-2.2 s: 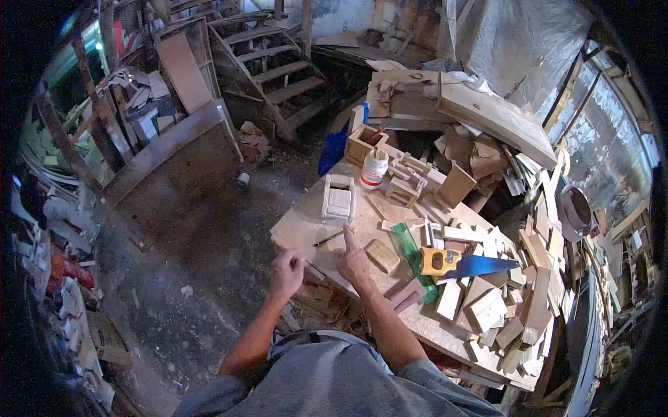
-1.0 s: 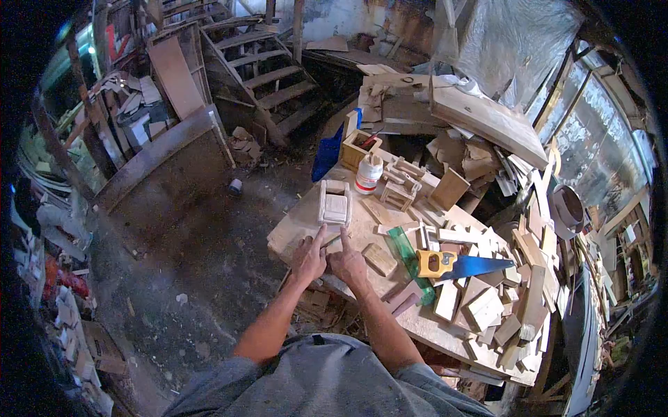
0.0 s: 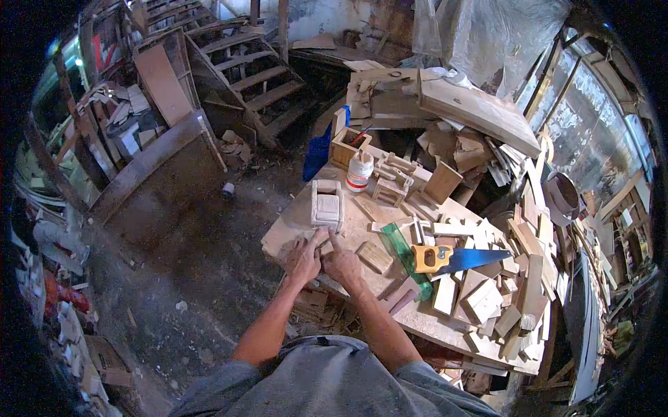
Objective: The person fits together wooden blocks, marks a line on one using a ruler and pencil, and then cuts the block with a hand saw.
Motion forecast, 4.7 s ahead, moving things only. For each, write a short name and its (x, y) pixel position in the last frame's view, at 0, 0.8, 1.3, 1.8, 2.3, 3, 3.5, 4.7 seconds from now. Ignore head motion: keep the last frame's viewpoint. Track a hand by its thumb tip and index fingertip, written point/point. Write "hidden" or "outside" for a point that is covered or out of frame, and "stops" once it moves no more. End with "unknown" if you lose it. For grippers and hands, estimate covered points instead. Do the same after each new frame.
left hand: (316, 251)/(319, 227) (315, 250)/(315, 224) (317, 250)/(316, 226) (316, 249)/(316, 227) (310, 251)/(308, 240) (311, 253)/(309, 243) (308, 255)/(308, 245) (297, 198)/(345, 191)
right hand: (323, 258)/(333, 227) (324, 256)/(340, 226) (321, 254)/(336, 225) (322, 257)/(336, 226) (327, 265)/(335, 245) (322, 260)/(322, 245) (324, 264)/(325, 248) (342, 252)/(363, 243)

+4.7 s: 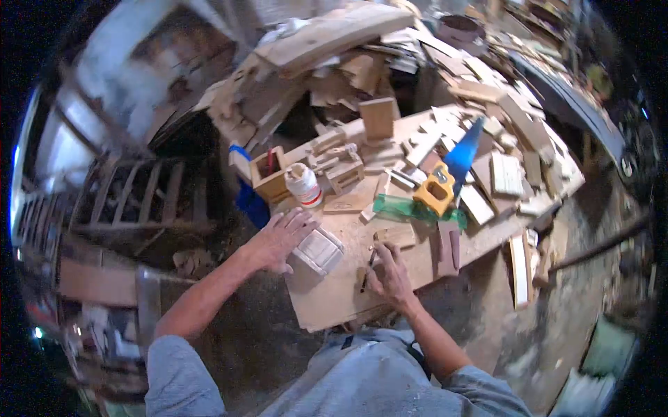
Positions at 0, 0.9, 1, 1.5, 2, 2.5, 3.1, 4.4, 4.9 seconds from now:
small square wooden block: (327, 256) (335, 252) (333, 253) (352, 248) (392, 258) (385, 262) (332, 297) stops
left hand: (286, 271)/(316, 222) (296, 269)/(312, 211) (293, 269)/(308, 211) (291, 263)/(307, 210) (297, 258)/(334, 220) (300, 261)/(336, 220) (265, 258)/(269, 212) (283, 250)/(288, 208) (289, 256)/(290, 212)
right hand: (370, 269)/(379, 244) (350, 254)/(342, 252) (341, 253)/(335, 251) (357, 250)/(356, 250) (397, 261)/(395, 258) (390, 265)/(387, 260) (339, 291)/(350, 282) (321, 262)/(339, 232) (305, 264)/(326, 223)

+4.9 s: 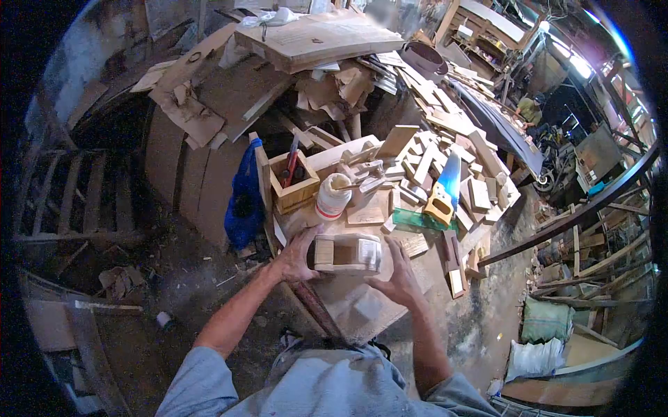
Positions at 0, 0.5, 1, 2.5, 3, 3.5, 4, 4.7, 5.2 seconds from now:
wooden assembly with curved sides: (345, 253) (348, 254) (348, 255) (345, 239) (344, 239) (345, 244) stops
small square wooden block: (367, 306) (367, 306) (367, 306) (367, 306) (367, 306) (367, 306) (372, 285) (394, 274) (405, 260)
left hand: (318, 274)/(319, 226) (321, 276)/(319, 226) (317, 282)/(314, 231) (320, 239)/(312, 242) (315, 242)/(306, 243) (310, 256)/(293, 248) (370, 283)/(381, 280) (422, 283)/(407, 263) (431, 276)/(412, 254)
right hand: (367, 279)/(389, 237) (376, 282)/(386, 229) (377, 283)/(389, 233) (376, 236)/(370, 236) (374, 233)/(369, 236) (409, 255)/(412, 252) (404, 284)/(405, 270) (447, 234)/(449, 222) (450, 224)/(452, 213)

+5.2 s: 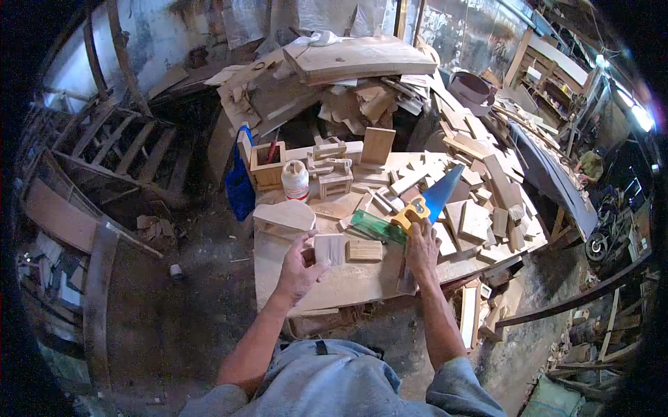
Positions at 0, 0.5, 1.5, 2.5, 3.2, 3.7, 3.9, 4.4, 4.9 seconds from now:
small square wooden block: (329, 249) (338, 252) (331, 261) (328, 270) (329, 280) (329, 284) (320, 276) (304, 265) (306, 265)
green transparent ruler: (389, 231) (389, 231) (387, 234) (369, 284) (363, 290) (366, 296) (365, 297) (354, 312) (345, 314)
hand saw with yellow handle and blue blade: (430, 201) (444, 193) stops
left hand: (329, 263)/(318, 234) (332, 260)/(330, 247) (322, 275)/(320, 264) (314, 274)/(318, 267) (324, 290)/(321, 270) (324, 293)/(320, 271) (317, 285)/(309, 262) (299, 276)/(294, 254) (304, 271)/(296, 256)
right hand: (413, 238)/(417, 226) (431, 235)/(433, 225) (396, 243)/(393, 224) (344, 284)/(348, 273) (341, 287)/(343, 282) (342, 292)/(343, 288) (347, 300)/(354, 282) (348, 324)/(367, 297) (339, 325)/(356, 303)

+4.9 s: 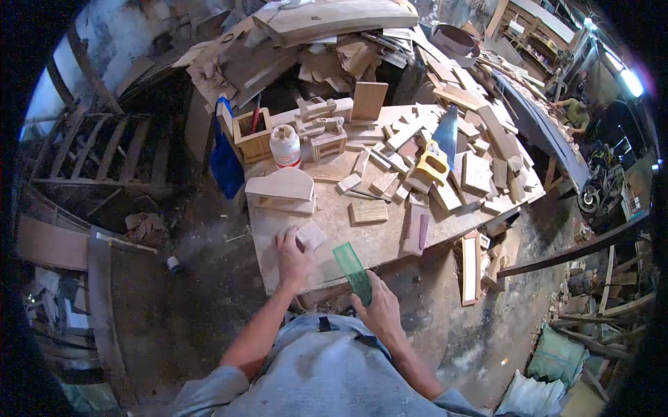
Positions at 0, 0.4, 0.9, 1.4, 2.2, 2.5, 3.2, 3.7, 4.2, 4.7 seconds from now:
dark pencil: (363, 195) (363, 195) (363, 195) (363, 195) (363, 195) (363, 195) (363, 195) (358, 196) (350, 191) (329, 240)
green transparent ruler: (360, 284) (327, 270) (325, 263) (326, 262) (325, 261) (326, 262) (335, 267) stops
right hand: (356, 296)/(370, 270) (326, 285)/(337, 259) (322, 274)/(332, 249) (324, 273)/(333, 246) (324, 271)/(332, 246) (325, 272)/(334, 248) (321, 251)/(321, 232) (367, 195)/(367, 190) (357, 198)/(358, 194) (338, 248)/(335, 245)

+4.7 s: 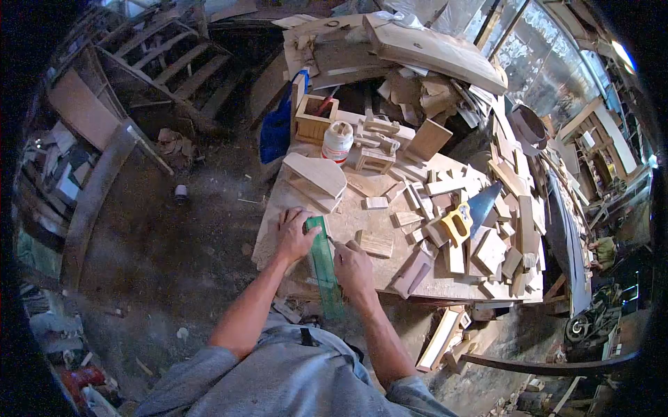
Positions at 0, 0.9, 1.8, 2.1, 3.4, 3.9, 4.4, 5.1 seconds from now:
dark pencil: (334, 242) (340, 251) (338, 231) (338, 231) (345, 231) (335, 228) hidden hidden
green transparent ruler: (326, 267) (324, 267) (320, 268) (320, 267) (321, 269) (322, 268) (320, 269) (410, 229)
left hand: (318, 230)/(313, 216) (317, 231)/(298, 221) (320, 227)/(304, 218) (320, 226)/(303, 218) (320, 226)/(318, 214) (319, 224)/(318, 213) (321, 225)/(319, 212) (306, 243)/(300, 217)
right hand: (338, 253)/(337, 249) (348, 254)/(341, 248) (333, 243)/(332, 240) (333, 243)/(331, 241) (337, 244)/(340, 234) (336, 231)/(334, 227) (316, 276)/(337, 252) (403, 252)/(425, 236)

